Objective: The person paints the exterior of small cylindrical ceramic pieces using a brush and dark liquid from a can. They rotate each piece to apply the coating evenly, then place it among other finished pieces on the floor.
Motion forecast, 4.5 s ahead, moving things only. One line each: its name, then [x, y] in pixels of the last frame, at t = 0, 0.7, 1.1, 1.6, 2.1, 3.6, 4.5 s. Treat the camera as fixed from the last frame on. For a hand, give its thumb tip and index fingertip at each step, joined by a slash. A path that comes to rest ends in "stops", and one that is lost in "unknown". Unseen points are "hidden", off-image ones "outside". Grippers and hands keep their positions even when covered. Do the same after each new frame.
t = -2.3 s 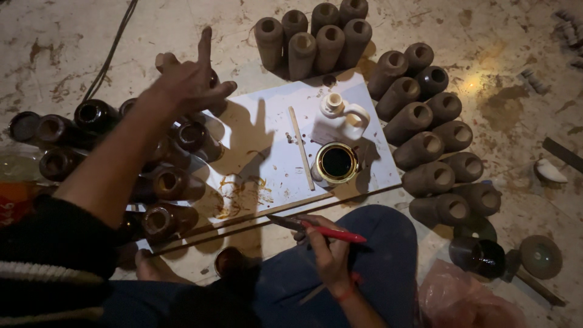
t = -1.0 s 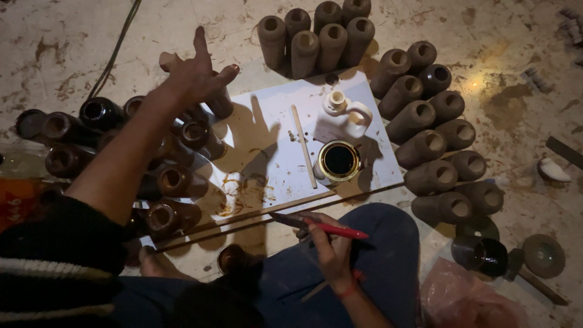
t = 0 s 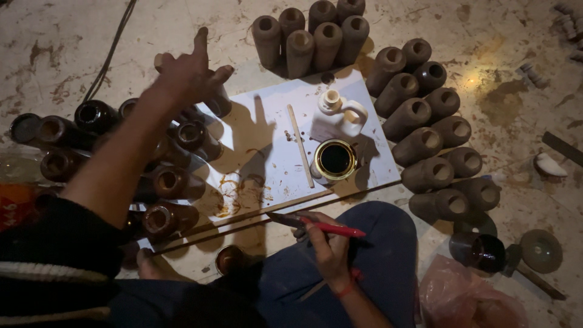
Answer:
red-handled paintbrush: [318, 226] [315, 226] [323, 217] [393, 155] [368, 146] [258, 287] [255, 287]
tan cylindrical ceramic piece: [267, 40] [267, 40] [269, 41] [223, 228] [246, 241] [238, 223] [238, 223]
left hand: [237, 71]/[202, 20] [278, 46]/outside [282, 35]/[265, 12] [188, 209]/[207, 196] [236, 236]/[246, 227] [254, 235]/[216, 209] [252, 230]/[215, 209]
right hand: [311, 225]/[301, 216] [307, 226]/[300, 218] [316, 219]/[309, 211] [373, 153]/[377, 154] [351, 149]/[360, 146] [251, 284]/[254, 272] [251, 260]/[244, 242]

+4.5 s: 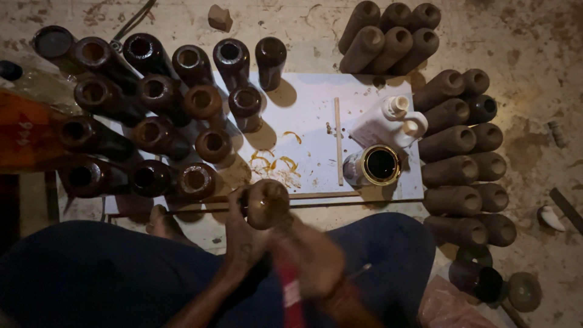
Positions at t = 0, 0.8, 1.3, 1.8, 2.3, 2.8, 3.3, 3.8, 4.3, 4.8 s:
red-handled paintbrush: [287, 273] [389, 185] [426, 174] [447, 179] [455, 187] [360, 219] [325, 275] [337, 280] [375, 206] [349, 207]
tan cylindrical ceramic piece: [267, 204] [272, 209] [272, 213] [276, 215] [281, 218] [285, 218] [284, 215] [281, 213] [290, 225] [284, 231]
left hand: [289, 215]/[250, 184] [291, 232]/[262, 189] [288, 236]/[264, 193] [293, 237]/[268, 195] [292, 233]/[274, 198] [278, 234]/[277, 196] [281, 235]/[278, 196] [289, 236]/[274, 193] [279, 237]/[286, 205] [279, 235]/[281, 208]
right hand: [286, 246]/[282, 226] [385, 186]/[382, 186] [409, 167]/[413, 161] [434, 169]/[426, 184] [440, 177]/[432, 177] [343, 222]/[338, 206] [314, 263]/[310, 245] [324, 272]/[320, 258] [370, 204]/[353, 209] [356, 204]/[342, 207]

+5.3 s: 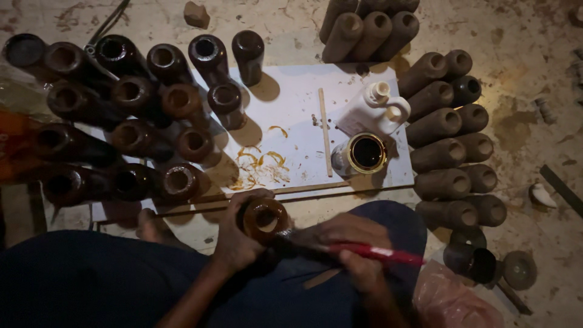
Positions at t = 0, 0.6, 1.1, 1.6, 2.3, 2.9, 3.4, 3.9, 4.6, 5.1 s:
red-handled paintbrush: [353, 249] [355, 228] [306, 278] [325, 272] [364, 209] [430, 168] [412, 150] [406, 150] [427, 164] [315, 168]
tan cylindrical ceramic piece: [265, 220] [270, 220] [271, 214] [263, 206] [261, 204] [268, 173] [270, 166] [273, 167] [257, 181] [248, 192]
left hand: [283, 235]/[264, 195] [274, 235]/[266, 196] [264, 226]/[261, 193] [277, 227]/[255, 188] [283, 225]/[255, 184] [284, 189]/[256, 149] [274, 196]/[288, 155] [278, 192]/[297, 147] [256, 202]/[203, 165] [234, 227]/[212, 207]
right hand: [342, 249]/[324, 238] [344, 229]/[333, 214] [298, 260]/[290, 244] [315, 262]/[309, 251] [361, 208]/[363, 198] [416, 163]/[416, 163] [393, 146]/[399, 142] [388, 149]/[394, 143] [433, 158]/[420, 168] [313, 163]/[302, 163]

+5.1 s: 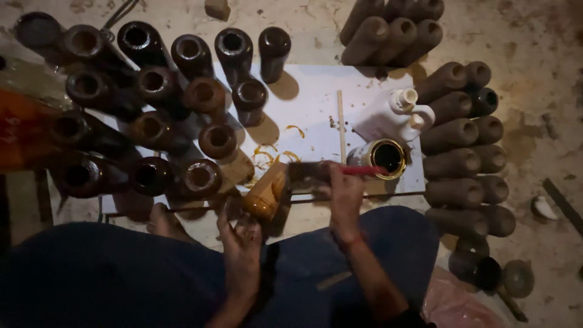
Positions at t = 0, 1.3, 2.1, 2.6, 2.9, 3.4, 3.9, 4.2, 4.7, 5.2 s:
red-handled paintbrush: [335, 171] [314, 237] [347, 209] [333, 194] [326, 195] [341, 182] [311, 244] [322, 234] [336, 220] [333, 211]
tan cylindrical ceramic piece: [267, 191] [271, 191] [279, 196] [277, 194] stops
left hand: [253, 227]/[228, 205] [258, 230]/[238, 208] [278, 235]/[250, 211] [275, 233]/[247, 209] [273, 233]/[243, 209] [268, 229]/[242, 208] [265, 229]/[241, 205] [264, 227]/[239, 204] [244, 222]/[231, 204] [253, 226]/[236, 203]
right hand: [334, 167]/[321, 165] [302, 225]/[295, 218] [311, 208]/[307, 197] [322, 196]/[318, 187] [318, 196]/[316, 187] [336, 180]/[328, 178] [294, 229]/[289, 221] [304, 222]/[301, 215] [317, 206]/[314, 194] [315, 201]/[311, 192]

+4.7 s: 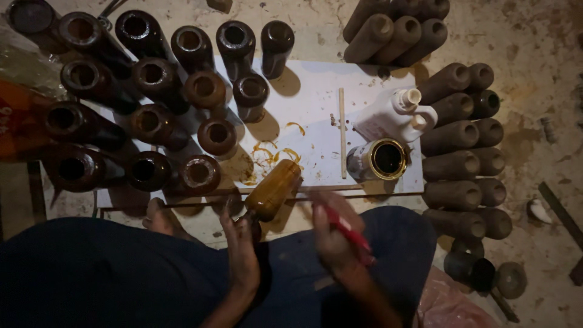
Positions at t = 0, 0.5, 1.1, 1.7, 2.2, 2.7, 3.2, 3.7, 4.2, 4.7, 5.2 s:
red-handled paintbrush: [335, 220] [333, 211] [299, 252] [453, 175] [435, 156] [447, 159] [324, 213] [329, 233] [353, 203] [327, 182] [342, 171]
tan cylindrical ceramic piece: [273, 190] [275, 190] [277, 186] [281, 184] [280, 185] [287, 190] stops
left hand: [242, 220]/[228, 201] [250, 224]/[234, 201] [242, 221]/[232, 192] [290, 242]/[253, 199] [291, 240]/[257, 198] [299, 249]/[261, 199] [304, 249]/[267, 201] [307, 251]/[275, 206] [306, 250]/[275, 206] stops
right hand: [316, 206]/[313, 194] [314, 201]/[310, 192] [292, 248]/[290, 232] [439, 167]/[441, 163] [421, 153]/[423, 159] [444, 155]/[436, 158] [315, 207]/[311, 200] [314, 226]/[309, 217] [336, 193]/[328, 186] [322, 179]/[317, 174] [336, 172]/[327, 169]

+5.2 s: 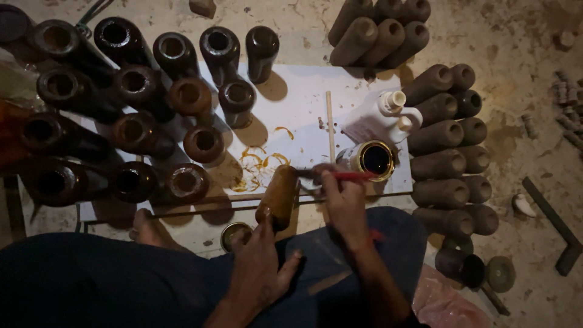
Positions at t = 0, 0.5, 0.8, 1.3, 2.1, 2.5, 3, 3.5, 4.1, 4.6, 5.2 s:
red-handled paintbrush: [332, 175] [346, 179] [322, 236] [331, 223] [315, 205] [332, 196] [327, 196] [326, 217] [349, 234] [375, 206] [391, 198]
tan cylindrical ceramic piece: [278, 197] [279, 196] [279, 197] [279, 197] [279, 197] [278, 195] [270, 194] [268, 192] [270, 190] [286, 172] [305, 155]
left hand: [298, 253]/[263, 211] [296, 255]/[257, 207] [295, 256]/[256, 211] [294, 254]/[256, 209] [292, 253]/[257, 208] [286, 250]/[247, 203] [269, 241]/[227, 201] [264, 240]/[225, 201] [262, 236]/[226, 194] [308, 189]/[276, 129] [338, 186]/[330, 130]
right hand: [326, 176]/[317, 174] [338, 177]/[332, 170] [309, 230]/[302, 224] [324, 221]/[315, 211] [309, 202]/[305, 189] [325, 194]/[321, 183] [318, 196]/[313, 185] [315, 210]/[310, 197] [341, 233]/[329, 216] [379, 204]/[365, 192] [404, 195]/[394, 184]

